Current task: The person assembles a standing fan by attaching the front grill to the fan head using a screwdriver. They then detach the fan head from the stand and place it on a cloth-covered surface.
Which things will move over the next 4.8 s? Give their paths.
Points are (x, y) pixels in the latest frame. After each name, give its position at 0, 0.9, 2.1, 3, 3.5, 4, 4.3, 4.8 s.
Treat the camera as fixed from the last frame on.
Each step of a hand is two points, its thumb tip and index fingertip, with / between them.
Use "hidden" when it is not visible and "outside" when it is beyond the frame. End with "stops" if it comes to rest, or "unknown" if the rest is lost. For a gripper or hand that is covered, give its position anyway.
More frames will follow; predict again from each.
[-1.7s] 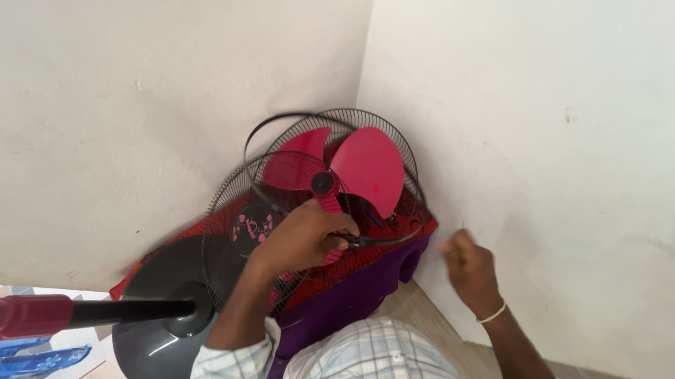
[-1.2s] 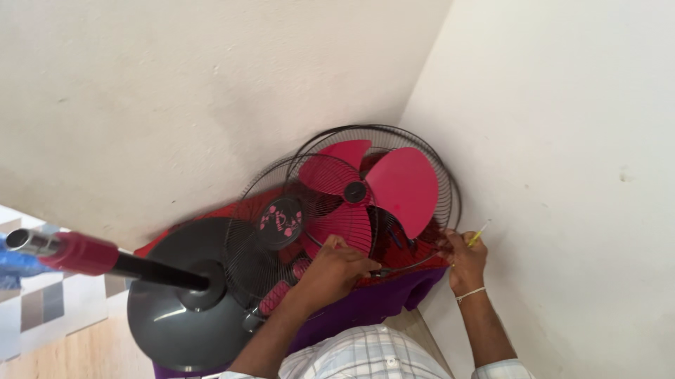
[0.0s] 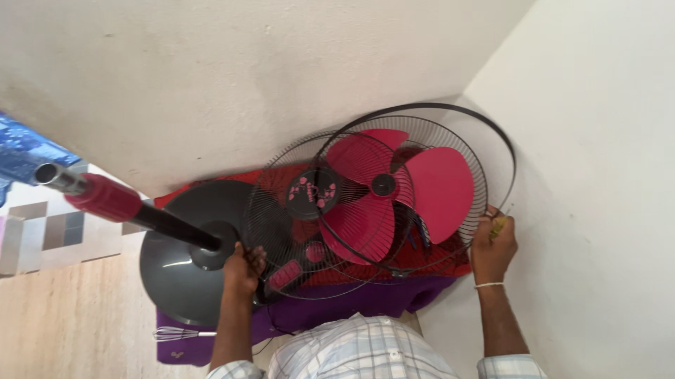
black plastic rim ring: (416, 188) (408, 192) (400, 201) (387, 202) (389, 202) (387, 199) (388, 200) (402, 214)
front wire grill with floral cap: (313, 193) (381, 190) (356, 186) (375, 177) (380, 178) (379, 177) (382, 176) (402, 198)
fan head with pink blades: (384, 185) (384, 185) (384, 185) (384, 185) (384, 185) (384, 185) (384, 185) (404, 207)
yellow screwdriver: (499, 223) (505, 222) (486, 231) (493, 226) (500, 224) (504, 220) (508, 209) (517, 244)
left hand: (237, 245)/(249, 251) (296, 238)/(302, 242) (300, 192)/(284, 183) (294, 177)/(309, 177) (312, 193)/(313, 190) (318, 190)/(319, 189) stops
right hand: (488, 218)/(487, 216) (490, 221)/(495, 231) (473, 231)/(480, 234) (478, 223)/(484, 220) (485, 217)/(488, 225) (485, 211)/(489, 225) (487, 204)/(492, 215) (500, 241)/(497, 249)

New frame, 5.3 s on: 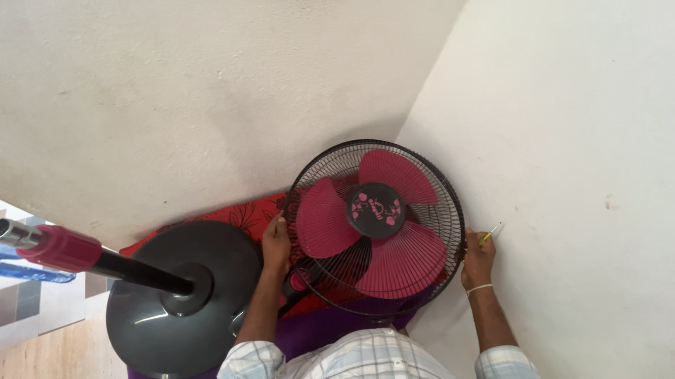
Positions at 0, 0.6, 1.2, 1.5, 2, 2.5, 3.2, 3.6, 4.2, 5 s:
front wire grill with floral cap: (377, 211) (384, 208) (381, 215) (381, 217) (379, 214) (370, 218) (369, 227) (373, 226) (372, 227) (378, 239)
fan head with pink blades: (374, 219) (376, 217) (375, 222) (375, 222) (374, 221) (368, 225) (368, 231) (371, 230) (370, 231) (376, 242)
yellow screwdriver: (488, 236) (491, 231) (495, 236) (496, 235) (494, 228) (481, 223) (479, 219) (480, 216) (475, 212) (474, 213)
left hand: (282, 218)/(287, 209) (287, 216)/(291, 213) (285, 213)/(286, 209) (284, 214)/(286, 210) (285, 213)/(285, 211) (275, 212)/(281, 208) (277, 206)/(286, 199) (282, 208)/(289, 198) (282, 205)/(290, 200) (291, 193)/(292, 202)
right hand: (469, 230)/(472, 241) (472, 228)/(475, 237) (471, 237)/(480, 242) (472, 232)/(483, 244) (469, 226)/(478, 239) (461, 218)/(467, 232) (464, 214)/(470, 230) (466, 212)/(467, 227) (462, 211)/(456, 210) (463, 210)/(460, 212)

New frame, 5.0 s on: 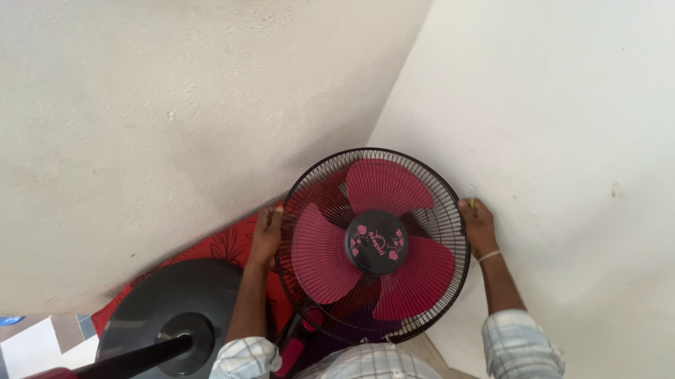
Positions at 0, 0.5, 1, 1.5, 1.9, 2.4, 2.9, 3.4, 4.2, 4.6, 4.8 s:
front wire grill with floral cap: (377, 242) (370, 241) (370, 250) (372, 256) (377, 262) (384, 266) (381, 260) (367, 237) stops
fan head with pink blades: (374, 244) (370, 243) (370, 251) (372, 255) (376, 259) (381, 261) (378, 256) (368, 241) stops
yellow screwdriver: (471, 202) (460, 188) (452, 187) (447, 182) (452, 184) (461, 192) (459, 188) (448, 170) stops
left hand: (279, 207)/(282, 216) (285, 198)/(293, 202) (286, 196)/(296, 200) (300, 184)/(298, 184) (306, 181)/(313, 184) (282, 214)/(293, 207) (274, 221)/(286, 234) (270, 206)/(281, 216) (265, 218)/(275, 219) (264, 217)/(275, 217) (265, 213)/(276, 213)
right hand: (460, 200)/(456, 202) (452, 190)/(448, 200) (446, 187)/(443, 183) (443, 185)/(442, 191) (446, 189)/(441, 188) (455, 198)/(450, 197) (454, 195)/(449, 194) (440, 175)/(437, 178) stops

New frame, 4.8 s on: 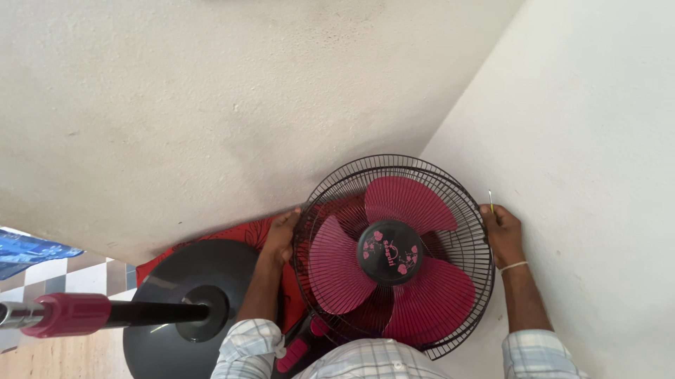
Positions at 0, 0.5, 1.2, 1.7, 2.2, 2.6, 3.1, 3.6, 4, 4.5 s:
black plastic rim ring: (393, 260) (395, 257) (393, 258) (395, 263) (395, 265) (395, 260) (409, 253) (409, 258) (400, 250) (390, 253)
front wire grill with floral cap: (390, 253) (392, 253) (390, 249) (392, 238) (392, 253) (393, 235) (409, 223) (407, 229) (389, 229) (391, 232)
fan head with pink blades: (390, 255) (392, 255) (391, 252) (393, 252) (394, 255) (394, 246) (405, 240) (405, 242) (392, 239) (391, 241)
yellow screwdriver: (491, 205) (490, 197) (488, 196) (493, 207) (500, 211) (496, 211) (509, 223) (517, 261) (510, 253) (505, 255)
left hand: (298, 209)/(308, 211) (299, 207)/(310, 205) (301, 209)/(308, 197) (314, 193)/(324, 186) (318, 224)/(307, 201) (320, 232)/(305, 223) (340, 205)/(320, 202) (344, 194)/(330, 188) (323, 203)/(315, 199) (326, 201)/(320, 201)
right hand: (483, 208)/(476, 209) (480, 203)/(476, 206) (478, 200)/(474, 205) (483, 209)/(479, 213) (490, 216)/(484, 217) (494, 219)/(484, 218) (505, 229)/(496, 227) (511, 263)/(501, 262) (497, 252)/(495, 246) (495, 257)/(488, 251)

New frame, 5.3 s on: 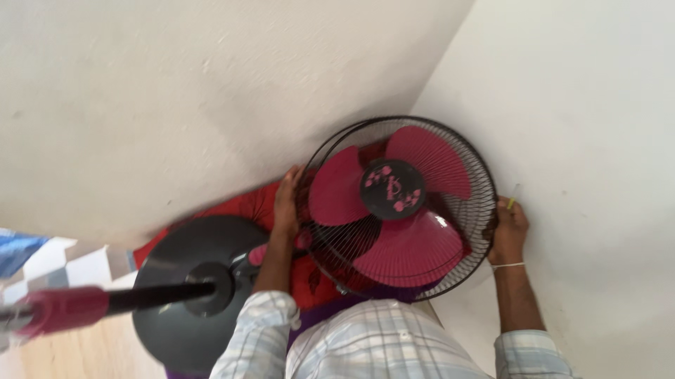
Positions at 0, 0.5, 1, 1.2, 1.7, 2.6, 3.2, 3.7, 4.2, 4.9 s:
black plastic rim ring: (395, 208) (407, 198) (408, 198) (409, 199) (410, 203) (408, 200) (390, 197) stops
front wire grill with floral cap: (393, 188) (401, 181) (403, 180) (404, 181) (403, 181) (401, 177) (391, 174) (389, 178) stops
yellow screwdriver: (512, 201) (521, 196) (524, 199) (526, 199) (525, 202) (526, 199) (514, 192) (509, 197) (505, 203) (508, 203)
left hand: (285, 176)/(296, 167) (298, 170)/(311, 163) (304, 166)/(301, 165) (304, 167)/(306, 164) (307, 167)/(313, 162) (304, 164)/(314, 165) (313, 163)/(304, 153) (316, 163)/(312, 150) (317, 163)/(307, 151) (317, 164)/(306, 151)
right hand: (501, 202)/(494, 199) (511, 197)/(505, 195) (514, 203)/(507, 200) (514, 203)/(508, 200) (513, 206)/(508, 203) (513, 202)/(507, 198) (504, 195)/(498, 195) (496, 203)/(491, 200) stops

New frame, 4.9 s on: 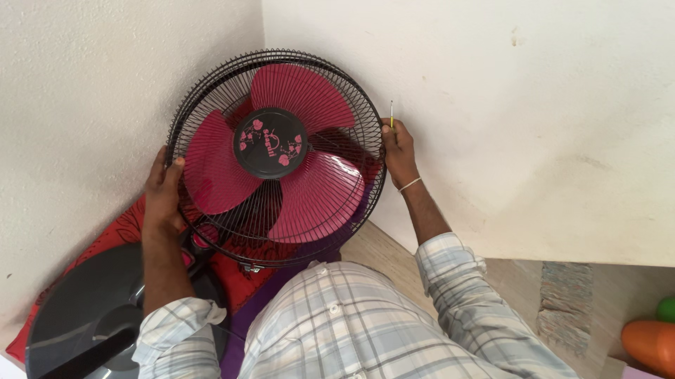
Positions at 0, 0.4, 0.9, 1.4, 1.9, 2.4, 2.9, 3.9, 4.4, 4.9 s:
black plastic rim ring: (276, 161) (278, 162) (286, 169) (295, 176) (294, 179) (295, 180) (296, 186) (309, 152) (293, 147) (299, 169)
front wire grill with floral cap: (271, 143) (273, 147) (278, 152) (286, 159) (285, 163) (291, 163) (288, 162) (241, 168) stops
fan head with pink blades: (274, 154) (276, 156) (282, 161) (289, 167) (289, 170) (293, 172) (292, 172) (279, 156) stops
yellow screwdriver: (391, 118) (394, 116) (394, 119) (391, 113) (360, 80) (310, 60) (295, 47) (364, 124) (431, 167) (420, 161)
left hand: (184, 160)/(168, 149) (184, 166)/(169, 154) (191, 171)/(171, 153) (199, 176)/(180, 160) (195, 179)/(177, 163) (199, 180)/(181, 165) (203, 186)/(178, 168) (182, 146)/(190, 146) (180, 171)/(192, 170) (189, 186)/(192, 186)
right hand: (383, 126)/(376, 125) (385, 125)/(378, 124) (386, 129)/(378, 126) (383, 117)/(376, 122) (359, 87)/(368, 94) (300, 71)/(316, 83) (287, 56)/(302, 71) (347, 132)/(362, 106) (403, 166)/(427, 152) (395, 160)/(410, 167)

